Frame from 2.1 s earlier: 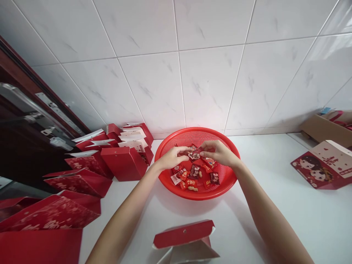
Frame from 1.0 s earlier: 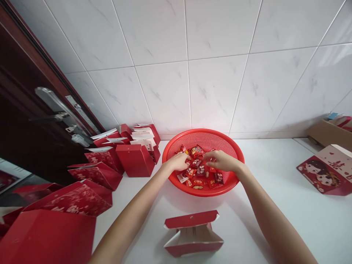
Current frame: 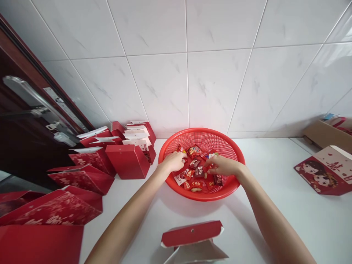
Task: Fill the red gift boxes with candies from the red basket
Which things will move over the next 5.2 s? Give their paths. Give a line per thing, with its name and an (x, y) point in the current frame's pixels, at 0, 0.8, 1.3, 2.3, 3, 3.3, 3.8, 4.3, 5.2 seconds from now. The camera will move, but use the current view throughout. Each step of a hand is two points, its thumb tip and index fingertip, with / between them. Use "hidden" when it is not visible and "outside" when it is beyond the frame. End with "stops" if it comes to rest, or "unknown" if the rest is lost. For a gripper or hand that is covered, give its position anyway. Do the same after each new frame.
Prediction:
small orange-red candy: hidden hidden hidden hidden hidden (202, 160) (202, 159) (202, 160) (199, 152)
left hand: (181, 162)/(186, 159) (182, 180)/(185, 174) (191, 175)/(193, 167) (186, 173)/(195, 173) (190, 168)/(194, 173) (193, 161)/(199, 164) (201, 162)/(197, 158) (201, 166)/(200, 155) (196, 154)/(195, 144)
right hand: (209, 171)/(204, 172) (213, 163)/(206, 166) (210, 168)/(203, 170) (210, 171)/(214, 178) (210, 170)/(219, 173) (208, 160)/(206, 164) (206, 158)/(204, 158) (205, 156)/(201, 151) (201, 149)/(201, 146)

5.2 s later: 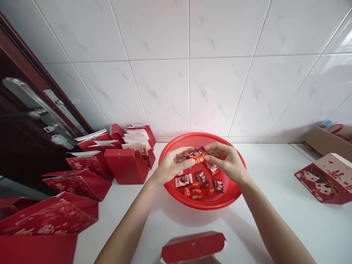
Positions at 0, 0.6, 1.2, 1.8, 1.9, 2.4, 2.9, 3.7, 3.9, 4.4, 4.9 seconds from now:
small orange-red candy: (200, 158) (201, 157) (201, 157) (194, 151) (193, 152) (205, 154) (206, 154) (215, 150) (213, 150) (217, 149) (211, 152)
dark maroon wrapped candy: (195, 154) (191, 153) (192, 153) (184, 154) (183, 154) (193, 152) (192, 153) (205, 149) (204, 150) (208, 148) (202, 153)
left hand: (197, 160)/(196, 150) (198, 157)/(197, 150) (195, 155)/(196, 150) (195, 156)/(194, 147) (198, 159)/(194, 147) (199, 160)/(196, 148) (200, 160)/(197, 151) (178, 174)/(182, 172) (177, 177)/(179, 176) (195, 166)/(191, 168) (199, 160)/(194, 151)
right hand: (203, 156)/(203, 152) (198, 161)/(198, 147) (202, 156)/(202, 149) (198, 161)/(194, 162) (200, 160)/(195, 161) (198, 157)/(202, 147) (196, 156)/(199, 148) (203, 148)/(205, 151) (201, 149)/(204, 151) (205, 145)/(207, 151) (201, 151)/(200, 155)

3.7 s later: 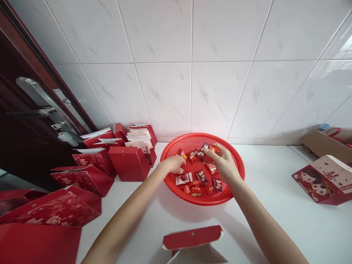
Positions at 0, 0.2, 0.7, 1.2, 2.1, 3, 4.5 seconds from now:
small orange-red candy: (214, 149) (212, 149) (216, 148) (211, 150) (210, 152) (212, 153) (228, 155)
dark maroon wrapped candy: (205, 148) (204, 149) (208, 147) (202, 152) (201, 156) (203, 154) (222, 148)
pinkish-red candy packet with round label: hidden hidden hidden (193, 155) (194, 156) (193, 153) (223, 140)
left hand: (178, 173)/(183, 171) (177, 176)/(180, 174) (195, 164)/(191, 167) (199, 158)/(195, 150) (194, 151)/(195, 148) (200, 155)/(196, 150) (179, 166)/(186, 160)
right hand: (203, 146)/(205, 150) (202, 148)/(204, 150) (205, 144)/(207, 150) (201, 150)/(200, 154) (198, 152)/(200, 156) (200, 151)/(201, 154) (222, 140)/(224, 143)

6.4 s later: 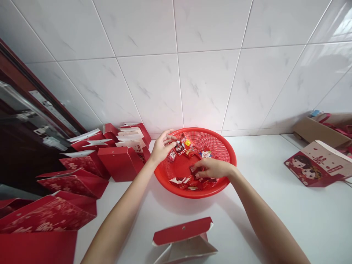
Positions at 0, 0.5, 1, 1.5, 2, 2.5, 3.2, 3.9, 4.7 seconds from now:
red LOVE snack packet with yellow label: (182, 145) (191, 155) (191, 151) (188, 152) (183, 153) (181, 148) (167, 141) (176, 147) (182, 150)
left hand: (176, 142)/(174, 131) (186, 150)/(185, 142) (191, 150)/(189, 144) (191, 154)/(189, 150) (190, 160)/(189, 154) (186, 154)/(182, 140) (170, 141)/(166, 136) (178, 147)/(175, 141) (186, 153)/(184, 139)
right hand: (196, 176)/(198, 178) (193, 147)/(199, 154) (197, 142)/(196, 143) (190, 153)/(189, 146) (186, 156)/(191, 158) (186, 156)/(189, 149) (206, 174)/(199, 180) (203, 187)/(200, 193) (191, 152)/(190, 155)

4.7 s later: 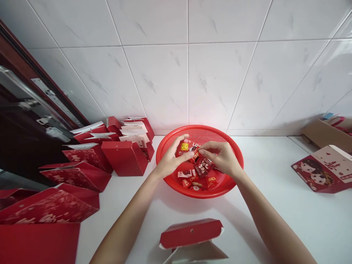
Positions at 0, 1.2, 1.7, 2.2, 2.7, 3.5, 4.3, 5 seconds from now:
open red gift box: (193, 242) (193, 242) (193, 242) (193, 242) (193, 242) (193, 242) (193, 242) (196, 251)
red LOVE snack packet with yellow label: (189, 148) (172, 139) (173, 139) (175, 139) (179, 143) (186, 151) (216, 158) (190, 243)
pinkish-red candy packet with round label: hidden hidden hidden (213, 163) (213, 144) (207, 151) (251, 156) (227, 228)
small orange-red candy: (196, 155) (175, 138) (177, 140) (181, 141) hidden hidden hidden hidden
left hand: (193, 151)/(190, 136) (173, 136)/(165, 133) (177, 138)/(167, 133) (181, 140)/(169, 130) unknown
right hand: (198, 150)/(196, 153) (220, 172)/(220, 175) (224, 176)/(223, 177) (216, 171)/(213, 169) (209, 141)/(208, 137) (194, 160)/(199, 144) (232, 165)/(242, 145) (219, 224)/(205, 235)

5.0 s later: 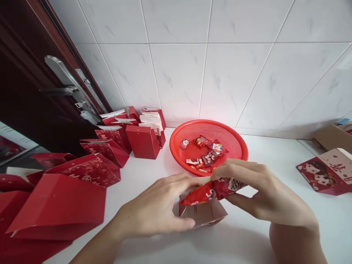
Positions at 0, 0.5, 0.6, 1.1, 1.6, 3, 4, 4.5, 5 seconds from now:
open red gift box: (201, 211) (197, 213) (197, 213) (201, 209) (198, 208) (188, 209) (181, 198) (184, 197) (187, 196)
red LOVE snack packet with yellow label: (200, 194) (194, 203) (195, 204) (202, 189) (201, 190) (192, 176) (187, 184) hidden hidden
pinkish-red candy packet with round label: (229, 186) (236, 188) (237, 188) (244, 190) (240, 220) hidden hidden hidden (213, 205)
left hand: (192, 221)/(212, 185) (195, 219)/(204, 202) (197, 216)/(202, 208) (196, 194)/(202, 194) (192, 193)/(196, 197) (182, 177)/(181, 184) (186, 183)/(187, 185) unknown
right hand: (223, 185)/(212, 188) (211, 199)/(206, 214) (208, 201)/(201, 210) (238, 189)/(214, 184) (246, 215)/(234, 231) (229, 209)/(206, 207) (203, 217)/(200, 220) (205, 221)/(203, 227) (222, 203)/(215, 216)

